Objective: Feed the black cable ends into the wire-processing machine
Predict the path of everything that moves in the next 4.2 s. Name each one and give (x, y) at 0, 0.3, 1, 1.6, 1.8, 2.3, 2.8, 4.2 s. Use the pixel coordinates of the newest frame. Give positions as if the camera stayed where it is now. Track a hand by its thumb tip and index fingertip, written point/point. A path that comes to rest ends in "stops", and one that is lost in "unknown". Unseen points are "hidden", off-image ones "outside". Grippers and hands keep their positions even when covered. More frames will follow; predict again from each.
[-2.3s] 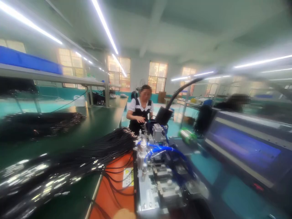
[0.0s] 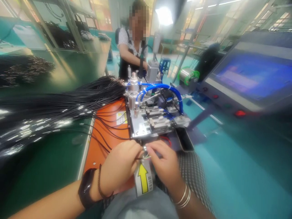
left hand: (137, 152)/(138, 157) (134, 153)/(143, 149) (136, 155)/(144, 151) (133, 166)/(143, 151) (133, 165)/(144, 150) (130, 167)/(144, 150) (127, 169)/(144, 149) (129, 168)/(143, 151)

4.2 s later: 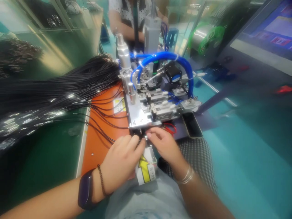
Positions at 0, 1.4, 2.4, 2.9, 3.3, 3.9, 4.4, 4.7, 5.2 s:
thin black cable: (100, 129) (108, 121) stops
thin black cable: (98, 131) (103, 124) (94, 124) (86, 130) (87, 133) (95, 126) stops
left hand: (130, 159)/(144, 141) (123, 156)/(133, 145) (129, 150)/(135, 143) (137, 149)/(140, 148) (137, 151)/(139, 149) (132, 144)/(143, 141) (136, 148)/(142, 141) stops
right hand: (149, 133)/(147, 134) (147, 134)/(147, 140) (148, 154)/(142, 155) (144, 151)/(142, 154) (146, 144)/(144, 149) (147, 140)/(149, 143) (149, 138)/(150, 141) (149, 137)/(149, 138) (149, 135)/(149, 138)

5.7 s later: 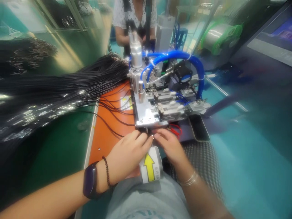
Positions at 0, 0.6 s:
left hand: (141, 147)/(152, 138) (143, 148)/(147, 144)

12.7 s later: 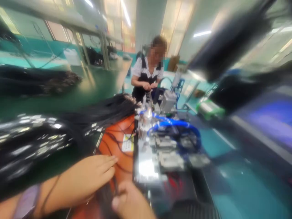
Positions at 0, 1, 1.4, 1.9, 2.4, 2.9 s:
bunch of black cables: (87, 149) (96, 177) (94, 171) (82, 194) (102, 167) (108, 176)
left hand: (107, 181)/(115, 177) (114, 211)/(126, 202) (116, 186)/(118, 184) outside outside outside/(149, 208)

